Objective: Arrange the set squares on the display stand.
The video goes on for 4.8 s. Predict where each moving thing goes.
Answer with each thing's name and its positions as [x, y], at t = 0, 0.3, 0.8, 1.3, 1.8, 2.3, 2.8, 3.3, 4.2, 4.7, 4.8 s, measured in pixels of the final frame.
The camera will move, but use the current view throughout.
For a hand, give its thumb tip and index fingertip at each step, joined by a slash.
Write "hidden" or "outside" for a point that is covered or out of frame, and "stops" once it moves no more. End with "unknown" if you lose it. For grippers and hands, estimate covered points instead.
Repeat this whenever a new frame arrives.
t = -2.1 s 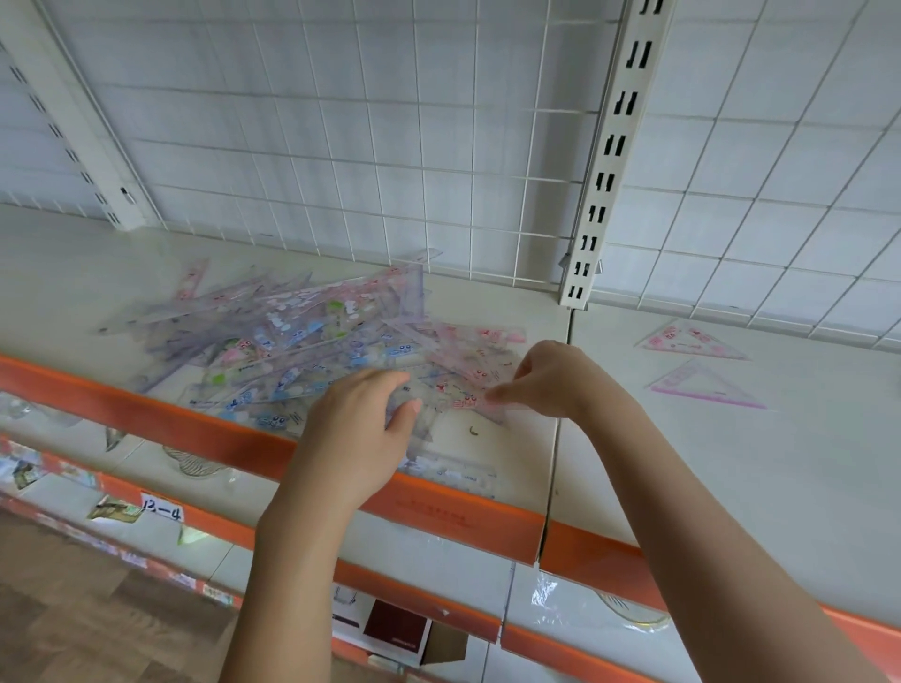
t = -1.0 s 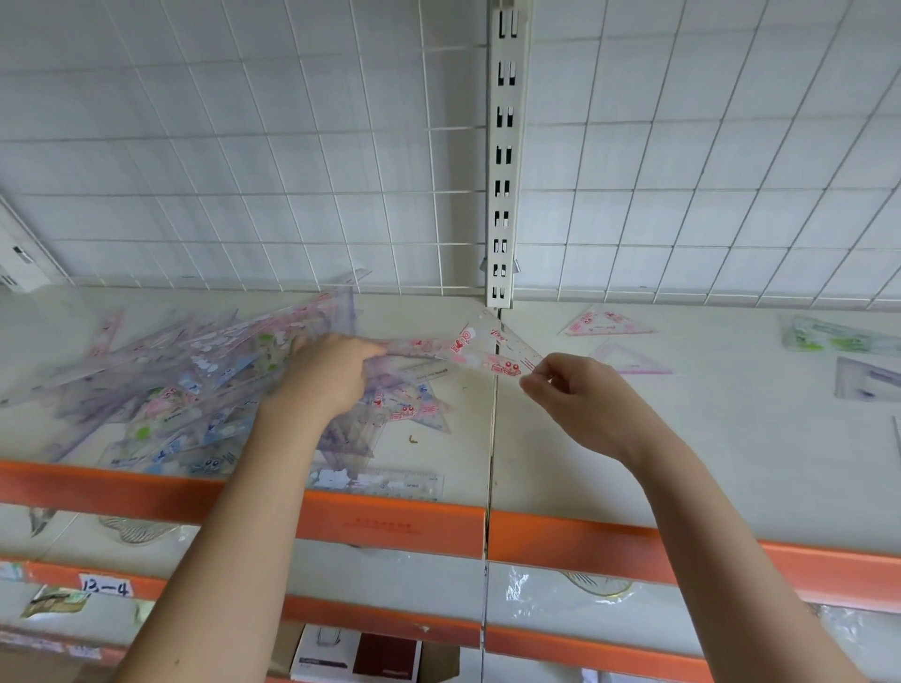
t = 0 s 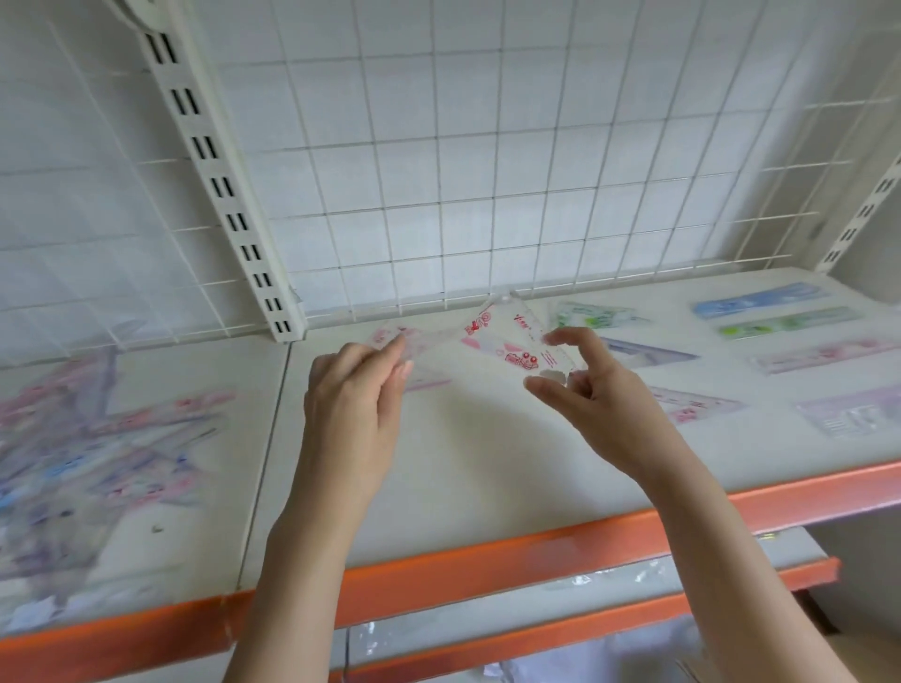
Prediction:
long pink-patterned set square: [507, 339] [604, 358] [680, 393] [671, 405] [685, 406] stops
long clear lilac set square: [422, 342] [523, 344] [619, 357] [636, 364] [707, 411] [745, 449] [742, 458] stops
left hand: [398, 360]/[402, 335] [500, 355]/[489, 331] [606, 373]/[586, 348] [617, 376]/[591, 335] [721, 435]/[678, 399] [761, 466]/[744, 420] [656, 407]/[632, 387] [421, 449]/[413, 428] [37, 560]/[44, 530] outside outside
right hand: [528, 376]/[540, 346] [632, 388]/[633, 371] [732, 407]/[692, 359] [699, 410]/[665, 374] [733, 378]/[709, 351] [776, 393]/[754, 370] [731, 373]/[709, 361] [550, 394]/[532, 384] [199, 490]/[208, 462] [135, 508]/[191, 483] [147, 504]/[191, 485]

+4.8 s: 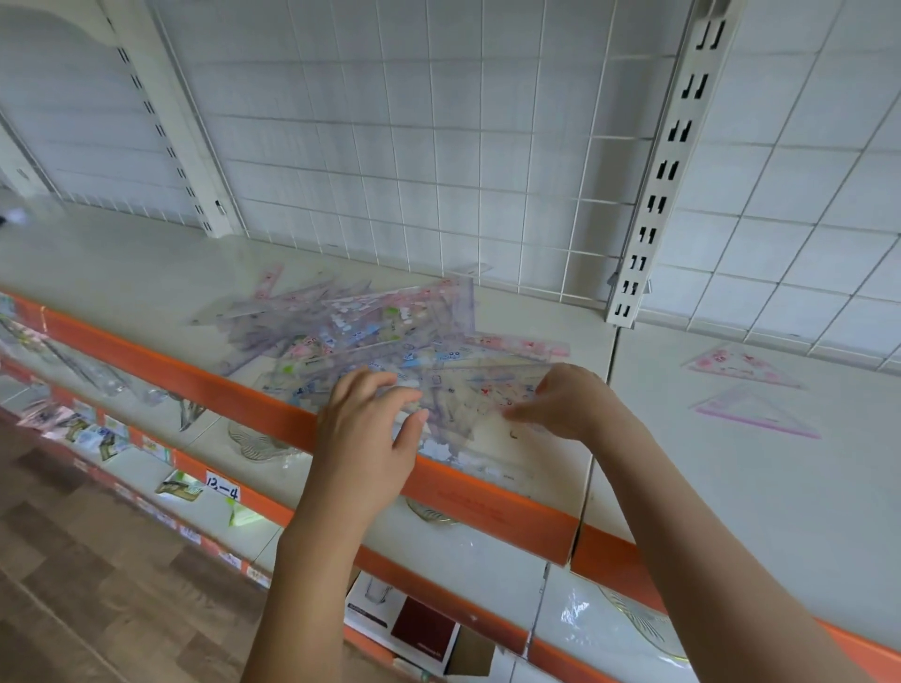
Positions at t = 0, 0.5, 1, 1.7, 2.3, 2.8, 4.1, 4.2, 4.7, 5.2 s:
clear straight ruler: [486, 369] [499, 369] [485, 353] [426, 360] [491, 351] [727, 379] outside outside [862, 424] [760, 388]
small pink-patterned set square: [500, 396] [500, 396] [500, 396] [507, 392] [563, 381] [853, 417] outside outside outside [728, 360]
left hand: [415, 409]/[413, 402] [493, 372]/[481, 341] [459, 355]/[467, 354] [401, 384]/[409, 378] [470, 377]/[480, 379] [733, 416]/[730, 398] outside outside [864, 473]/[834, 434] [762, 422]/[722, 386]
right hand: [503, 411]/[544, 414] [559, 407]/[580, 388] [547, 386]/[560, 375] [504, 411]/[519, 374] [586, 374]/[597, 382] outside outside outside outside [747, 374]/[726, 344]

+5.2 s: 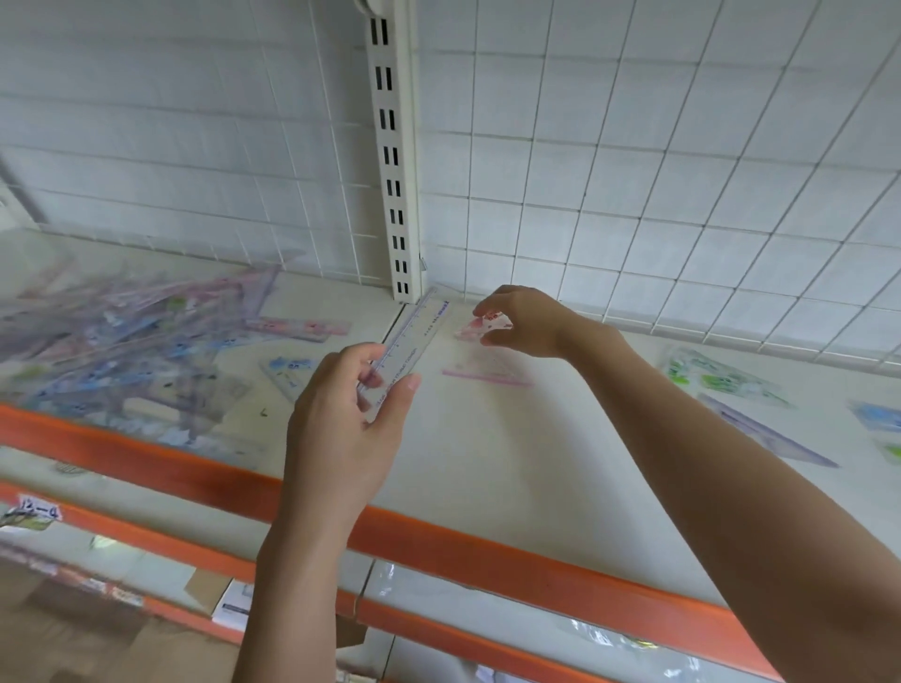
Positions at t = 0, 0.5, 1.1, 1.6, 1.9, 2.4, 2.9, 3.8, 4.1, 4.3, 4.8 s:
clear straight ruler: [405, 348] [444, 346] [692, 340] [793, 396] [812, 391] [847, 363] [834, 387] [877, 387] [877, 387] [877, 387] hidden
small blue-patterned set square: [287, 375] [287, 375] [287, 375] [287, 375] [287, 375] [287, 375] [287, 375] [287, 375] [287, 375] [287, 375] [306, 377]
left hand: [410, 376]/[388, 349] [448, 370]/[426, 332] [748, 350]/[773, 348] outside outside outside [890, 365]/[850, 354] [771, 435]/[738, 403] [517, 396]/[501, 365] [401, 382]/[390, 356] [299, 389]/[298, 341]
right hand: [482, 337]/[474, 312] [505, 322]/[492, 306] [809, 420]/[781, 396] outside outside outside outside [843, 432]/[826, 398] [574, 396]/[578, 356] [455, 399]/[466, 362] [354, 404]/[371, 369]

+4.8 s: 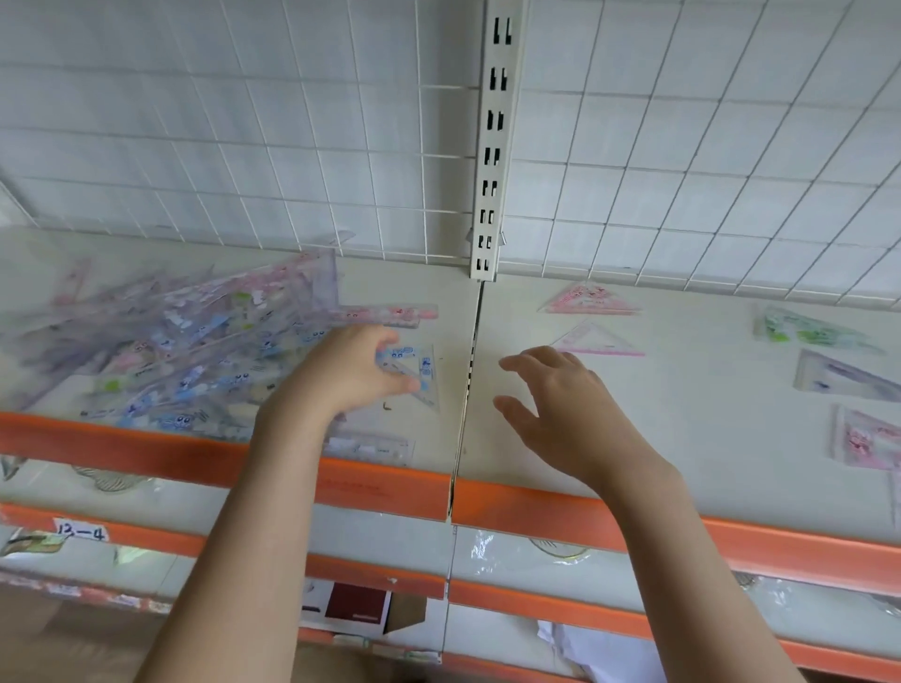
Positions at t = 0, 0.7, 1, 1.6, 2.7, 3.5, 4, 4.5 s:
small blue-patterned set square: [408, 368] [423, 373] [456, 397] [452, 388] [196, 323] [239, 311] [240, 307] [371, 299]
long blue-patterned set square: hidden hidden hidden hidden [294, 345] [303, 346] [320, 349] [428, 352]
left hand: [422, 381]/[400, 330] [421, 367]/[405, 354] [442, 378]/[419, 354] [453, 412]/[424, 380] [189, 323]/[175, 305] [226, 315]/[213, 287] [225, 309]/[203, 268] [406, 313]/[350, 239]
right hand: [496, 391]/[496, 353] [498, 371]/[495, 335] [458, 333]/[451, 312] [475, 347]/[465, 327] [323, 343]/[338, 313] [325, 346]/[345, 328] [353, 360]/[381, 356] [478, 352]/[489, 346]

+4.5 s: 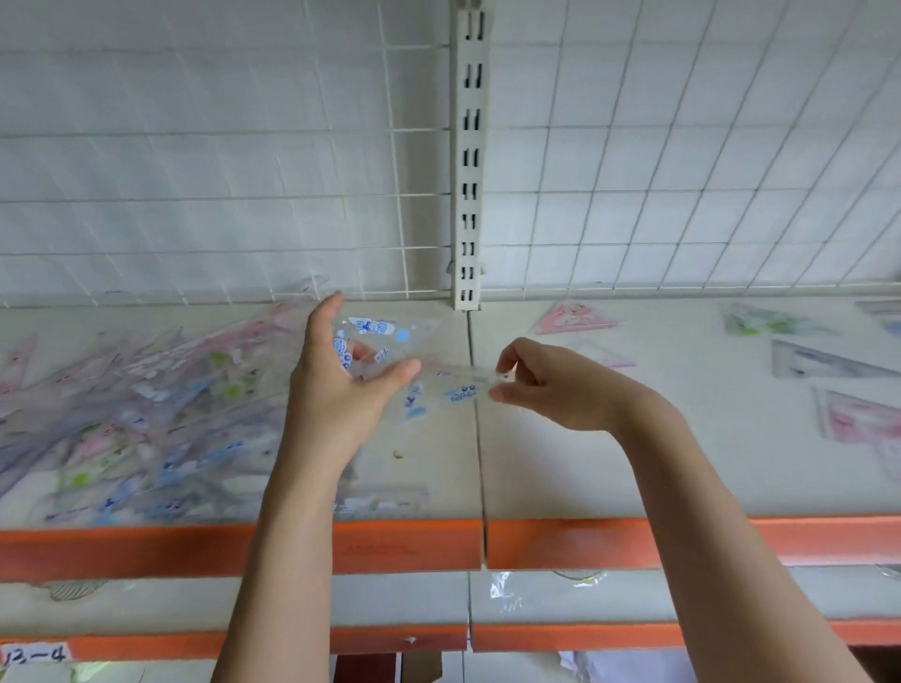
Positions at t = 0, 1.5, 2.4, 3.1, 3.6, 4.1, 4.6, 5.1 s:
small blue-patterned set square: [372, 342] [861, 318] [747, 302] [669, 317] [625, 347] [572, 346] [555, 355] [628, 343]
long blue-patterned set square: [436, 390] [896, 346] [816, 298] [746, 312] [687, 332] [656, 342] [648, 381] [745, 350]
left hand: [415, 354]/[347, 285] [865, 340]/[820, 270] [753, 324]/[709, 262] [661, 340]/[636, 257] [687, 353]/[577, 322] [621, 352]/[533, 304] [563, 380]/[527, 312] [629, 369]/[602, 300]
right hand: [488, 383]/[495, 375] outside [864, 312]/[844, 307] [789, 317]/[770, 295] [725, 334]/[709, 310] [694, 350]/[686, 324] [683, 384]/[674, 363] [780, 372]/[782, 348]

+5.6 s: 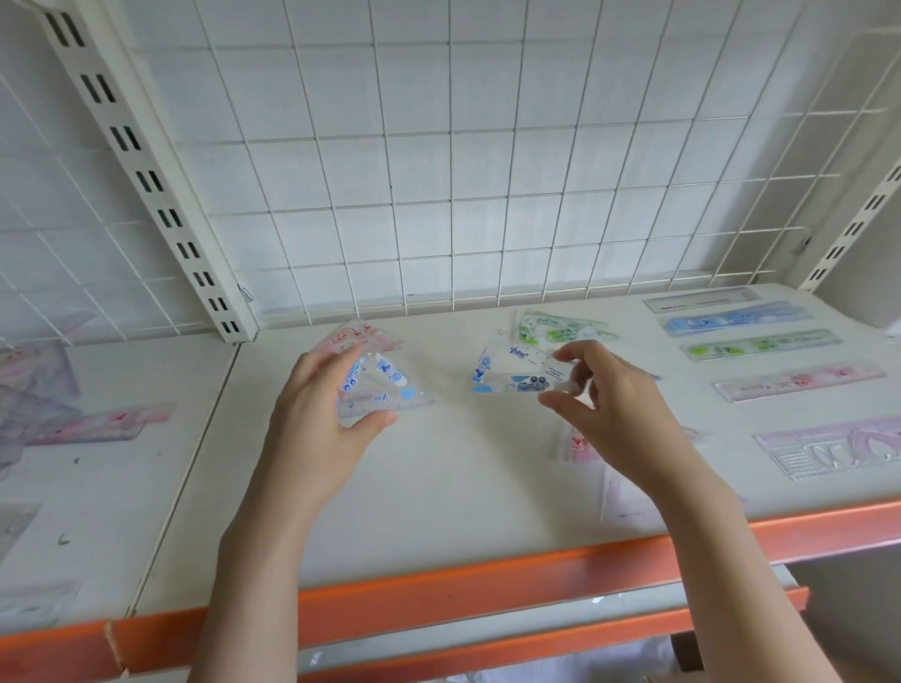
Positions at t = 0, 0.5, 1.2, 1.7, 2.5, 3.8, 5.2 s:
small blue-patterned set square: [379, 387] [347, 443] [354, 440] [347, 438] stops
long blue-patterned set square: [514, 368] [478, 373] [473, 376] [459, 338] [441, 332] stops
large clear purple set square: [35, 387] [35, 387] [35, 387] [35, 387] [35, 387] [35, 387] [46, 407]
left hand: [390, 410]/[388, 337] [364, 460]/[334, 403] [343, 448]/[331, 413] [314, 439]/[308, 396] [291, 409]/[289, 375] [9, 509]/[9, 473] outside/[33, 397]
right hand: [543, 389]/[552, 355] [501, 391]/[513, 355] [499, 393]/[506, 359] [474, 332]/[482, 302] [471, 316]/[479, 295] [140, 453]/[157, 416] [50, 393]/[78, 366]

